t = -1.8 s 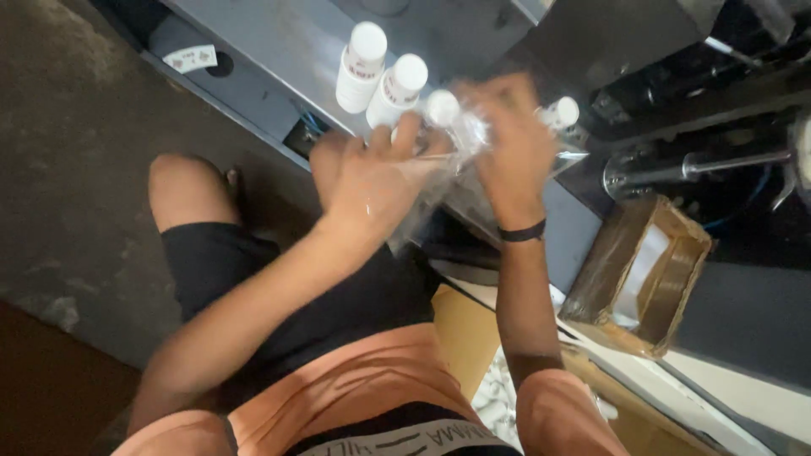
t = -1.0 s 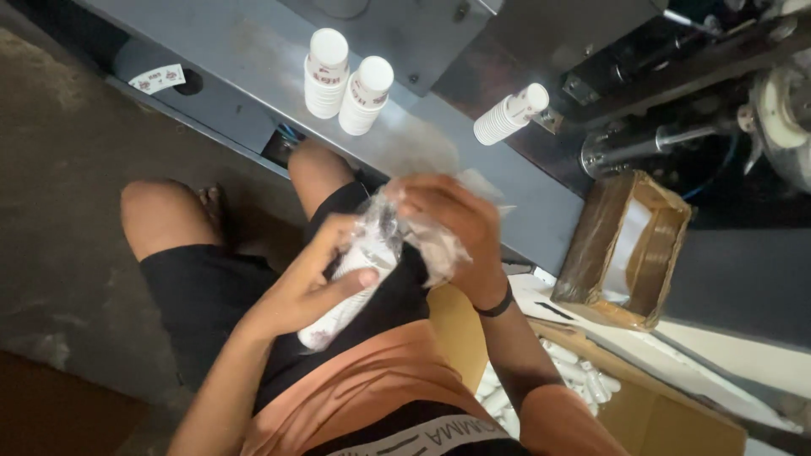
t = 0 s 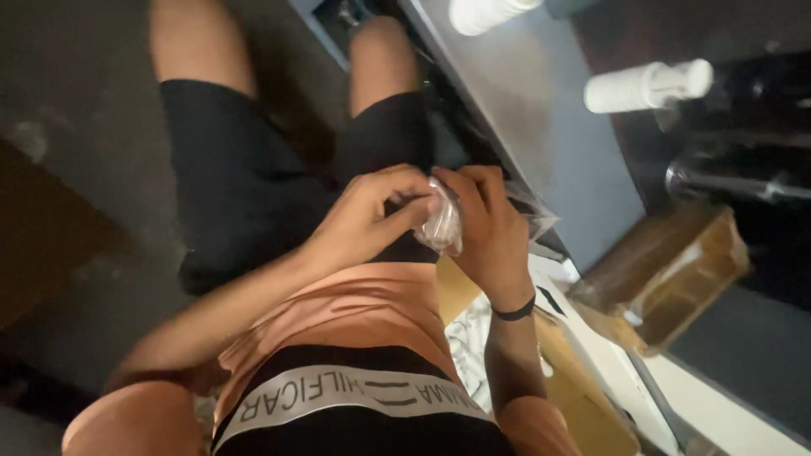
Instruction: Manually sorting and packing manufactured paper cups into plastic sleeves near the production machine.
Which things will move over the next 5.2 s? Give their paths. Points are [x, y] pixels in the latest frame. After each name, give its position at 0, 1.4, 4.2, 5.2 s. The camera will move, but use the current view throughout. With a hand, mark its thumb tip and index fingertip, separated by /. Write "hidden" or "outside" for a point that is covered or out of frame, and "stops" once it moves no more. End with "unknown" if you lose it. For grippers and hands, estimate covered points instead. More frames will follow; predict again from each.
stack of white paper cups: [646, 86] [646, 86] [646, 86] [527, 66]
bunch of clear plastic sleeves: [441, 220] [423, 234] hidden [729, 155]
left hand: [435, 207]/[439, 202] [416, 192]/[411, 216] [518, 68]/outside [509, 102]/[482, 46]
right hand: [432, 217]/[442, 173] [406, 215]/[406, 209] outside [688, 96]/[756, 84]

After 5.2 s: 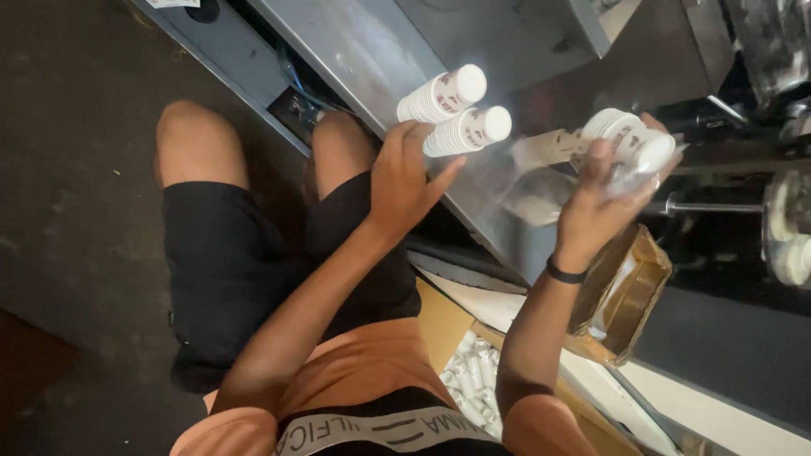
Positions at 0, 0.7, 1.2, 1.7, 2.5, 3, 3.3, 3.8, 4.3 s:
stack of white paper cups: [611, 139] [489, 160] [483, 153] [494, 159] [494, 159] [494, 159] [494, 159] [481, 197] hidden
bunch of clear plastic sleeves: [630, 177] [506, 194] [507, 190] [469, 236] [449, 272] [444, 281] [413, 276] [494, 236] [483, 287]
clear plastic sleeve: hidden hidden hidden hidden [321, 220] [384, 186] [382, 239] [469, 197] [448, 249]
left hand: [459, 161]/[429, 125] [471, 184]/[462, 149] [461, 179]/[446, 153] [465, 229]/[460, 215] [334, 278]/[325, 269] [398, 260]/[403, 260] [385, 253]/[383, 245] [428, 225]/[454, 209] [436, 271]/[448, 250]
right hand: [589, 141]/[632, 125] [473, 173]/[502, 141] [526, 149]/[558, 132] [461, 229]/[491, 181] [411, 286]/[428, 256] [417, 277]/[400, 275] [417, 263]/[410, 252] [475, 224]/[478, 208] [447, 268]/[445, 259]

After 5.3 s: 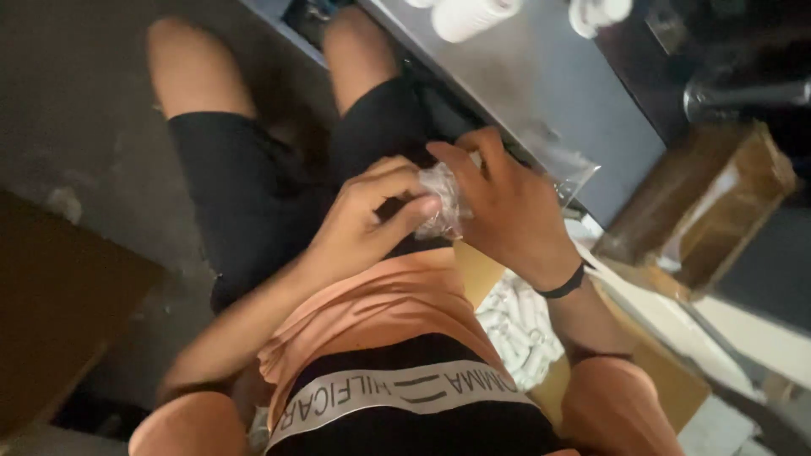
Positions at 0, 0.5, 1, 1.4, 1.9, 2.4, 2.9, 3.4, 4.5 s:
stack of white paper cups: [474, 15] [474, 15] [474, 15] [474, 15] outside [464, 41] [422, 100] [380, 158] hidden
bunch of clear plastic sleeves: [444, 203] [480, 188] [448, 260] [421, 185] [546, 37] [468, 128] [462, 207] [650, 186] hidden
clear plastic sleeve: hidden [270, 159] [382, 169] [320, 157] outside [486, 19] [404, 163] [381, 155] hidden
left hand: [422, 197]/[429, 191] [133, 123]/[157, 161] [385, 201]/[369, 202] [367, 187]/[379, 179] [436, 73]/[462, 48] [395, 113]/[434, 58] [405, 181]/[429, 152] [337, 111]/[351, 96] [455, 0]/outside
right hand: [434, 213]/[432, 149] [449, 181]/[454, 185] [422, 237]/[412, 225] [385, 202]/[383, 195] [511, 21]/outside [455, 120]/[459, 94] [407, 181]/[399, 144] [645, 149]/[664, 127] unknown

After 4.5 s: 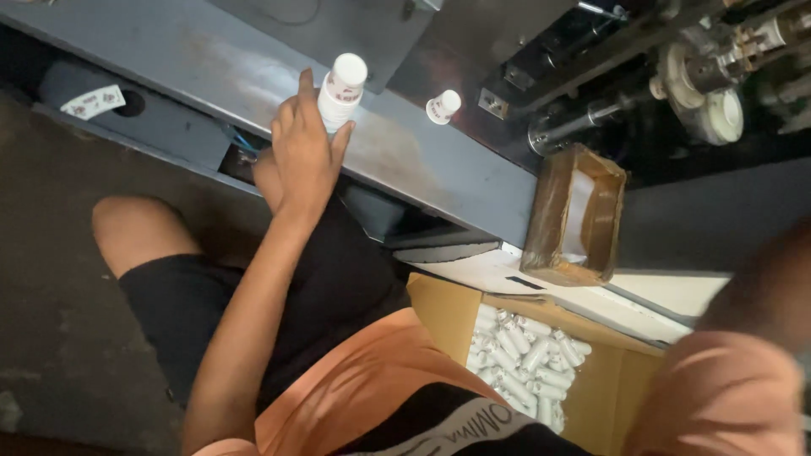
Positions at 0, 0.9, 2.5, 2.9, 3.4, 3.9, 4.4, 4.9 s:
stack of white paper cups: [340, 94] [327, 80] stops
short stack of paper cups: [442, 106] [401, 120] hidden hidden hidden [347, 82] stops
left hand: [351, 128]/[305, 75] [289, 205]/[270, 178] [302, 226]/[281, 196] [291, 213]/[266, 175] [300, 213]/[282, 185] [255, 200]/[234, 175] [188, 191]/[185, 185] [134, 72]/[133, 73]

